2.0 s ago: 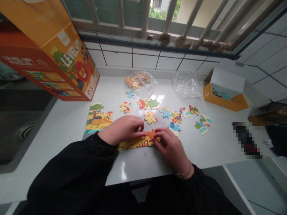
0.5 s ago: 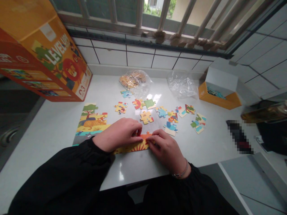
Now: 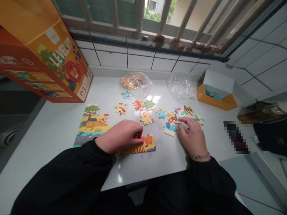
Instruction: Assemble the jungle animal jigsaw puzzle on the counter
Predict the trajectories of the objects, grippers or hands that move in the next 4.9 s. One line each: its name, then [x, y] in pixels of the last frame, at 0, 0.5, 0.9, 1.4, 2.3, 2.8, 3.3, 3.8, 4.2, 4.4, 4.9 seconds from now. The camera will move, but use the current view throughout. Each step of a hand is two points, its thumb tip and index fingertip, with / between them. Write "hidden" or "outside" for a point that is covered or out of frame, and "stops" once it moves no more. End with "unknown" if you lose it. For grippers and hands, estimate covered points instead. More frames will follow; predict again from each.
lion face puzzle piece: [172, 118] [172, 118] [172, 118] [169, 112] [147, 131] stops
yellow puzzle piece: [146, 118] [146, 118] [146, 118] [147, 114] [145, 111] stops
left hand: [142, 141]/[137, 139] [141, 141]/[137, 139] [141, 140]/[137, 139] [145, 132]/[146, 126] [139, 122]/[139, 115] [146, 133]/[144, 126] [147, 133]/[143, 126] [147, 132]/[143, 126] [145, 133]/[144, 126] [146, 132]/[143, 127] [145, 134]/[144, 127]
right hand: [180, 124]/[178, 121] [180, 123]/[181, 121] [176, 122]/[179, 120] [171, 117]/[169, 108] [152, 137]/[151, 131] [156, 126]/[153, 126] [154, 131]/[153, 128] [153, 133]/[151, 130] [153, 133]/[152, 132] stops

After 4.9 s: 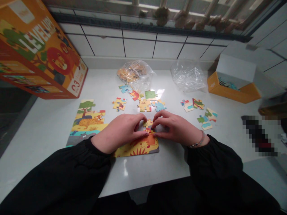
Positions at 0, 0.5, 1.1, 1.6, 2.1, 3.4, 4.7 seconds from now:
tree trunk puzzle piece: [199, 104] [199, 104] [199, 104] [199, 104] [199, 104] [144, 103] [145, 115]
blue and yellow puzzle piece: [159, 106] [159, 106] [159, 106] [159, 106] [162, 106] hidden [197, 97]
left hand: [146, 133]/[145, 125] [146, 134]/[146, 124] [143, 125]/[144, 121] [140, 120]/[140, 122] [140, 121]/[140, 119] [135, 121]/[133, 124] [144, 129]/[140, 128]
right hand: [155, 135]/[154, 130] [155, 134]/[152, 132] [168, 110]/[167, 112] [197, 93]/[190, 98] [165, 110]/[167, 116] [144, 105]/[147, 105] [143, 107]/[140, 108]

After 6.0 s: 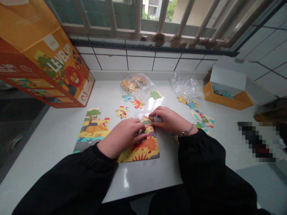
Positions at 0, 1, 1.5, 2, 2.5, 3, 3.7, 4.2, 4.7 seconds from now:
green treetop corner puzzle piece: [156, 96] [156, 96] [156, 95] [159, 105] [147, 112] stops
left hand: [145, 135]/[143, 134] [145, 136]/[142, 135] [146, 136]/[142, 136] [146, 134]/[142, 135] [147, 135]/[144, 134] [146, 135]/[144, 133] [143, 123]/[140, 112] [146, 129]/[148, 121] [145, 131]/[147, 121]
right hand: [153, 124]/[149, 118] [155, 113]/[152, 113] [154, 104]/[155, 96] [158, 108]/[158, 102] [149, 117]/[146, 116] [148, 116]/[145, 116] [148, 117]/[146, 117] [150, 116]/[146, 117] [171, 103]/[171, 100]

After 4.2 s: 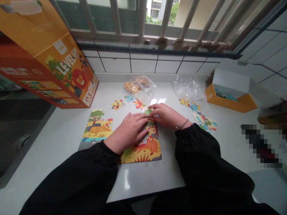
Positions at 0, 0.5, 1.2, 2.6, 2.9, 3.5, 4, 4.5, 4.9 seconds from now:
yellow puzzle piece: [184, 102] [179, 103] [172, 105] [179, 106] stops
cream, blue and pink puzzle piece: [199, 117] [199, 117] [199, 117] [199, 117] [199, 117] [194, 117] [190, 117] [179, 116] [179, 116]
cream sky puzzle piece with green and red: [211, 124] [211, 124] [211, 124] [211, 124] [211, 124] hidden hidden [189, 118] [192, 119]
left hand: [148, 131]/[150, 123] [147, 133]/[149, 122] [129, 117]/[128, 113] [128, 117]/[123, 109] [129, 117]/[123, 109] [129, 118]/[123, 110] [128, 118]/[123, 110] [129, 119]/[124, 110] [132, 117]/[131, 112]
right hand: [152, 117]/[149, 118] [173, 105]/[173, 102] [169, 107]/[170, 105] [160, 101]/[158, 101] [174, 100]/[171, 101] [196, 117]/[202, 116] [191, 116]/[193, 115] [189, 122]/[191, 114] [196, 117]/[198, 112]

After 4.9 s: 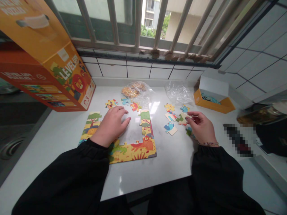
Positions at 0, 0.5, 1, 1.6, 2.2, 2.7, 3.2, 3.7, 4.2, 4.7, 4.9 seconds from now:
cream sky puzzle piece with green and red: [182, 119] [147, 127] [135, 115] [135, 115] [137, 115] [136, 115] [134, 116] [131, 118] [129, 116] hidden hidden
green and blue sky puzzle piece: [190, 131] [190, 131] [190, 131] [190, 131] [190, 131] [190, 131] [190, 131] [192, 133] [167, 117] [138, 114] [138, 115]
left hand: [129, 118]/[128, 114] [146, 128]/[146, 123] [134, 116]/[132, 112] [135, 119]/[136, 119] [136, 119]/[137, 120] [137, 119]/[136, 119] [133, 121]/[133, 119] [131, 121]/[129, 120] [129, 120]/[128, 117] [136, 123]/[137, 113] [135, 122]/[139, 114]
right hand: [186, 117]/[187, 114] [153, 127]/[152, 125] [152, 129]/[149, 128] [150, 131]/[147, 130] [150, 131]/[147, 131] [150, 131]/[147, 131] [163, 127]/[160, 126] [194, 137]/[194, 129] [170, 121]/[168, 118] [140, 118]/[140, 110] [139, 117]/[138, 111]

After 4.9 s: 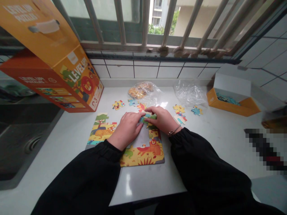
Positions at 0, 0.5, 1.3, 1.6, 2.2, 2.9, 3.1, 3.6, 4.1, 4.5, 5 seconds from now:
cream, blue and pink puzzle piece: [181, 118] [181, 118] [181, 118] [181, 118] [181, 118] [181, 118] [181, 118] [181, 118] [180, 118] [179, 118] [172, 114]
left hand: [142, 124]/[146, 116] [142, 123]/[143, 118] [140, 120]/[143, 116] [140, 119]/[143, 115] [141, 121]/[142, 118] [136, 121]/[134, 116] [136, 121]/[134, 117] [141, 124]/[144, 119] [147, 131]/[149, 122] [147, 129]/[148, 120] [132, 119]/[133, 118]
right hand: [146, 119]/[145, 113] [151, 117]/[145, 107] [148, 118]/[146, 112] [147, 121]/[145, 112] [147, 121]/[144, 114] [148, 121]/[144, 115] [148, 121]/[144, 116] [147, 121]/[146, 119] [171, 111]/[172, 113] [178, 121]/[183, 119] [174, 111]/[175, 112]

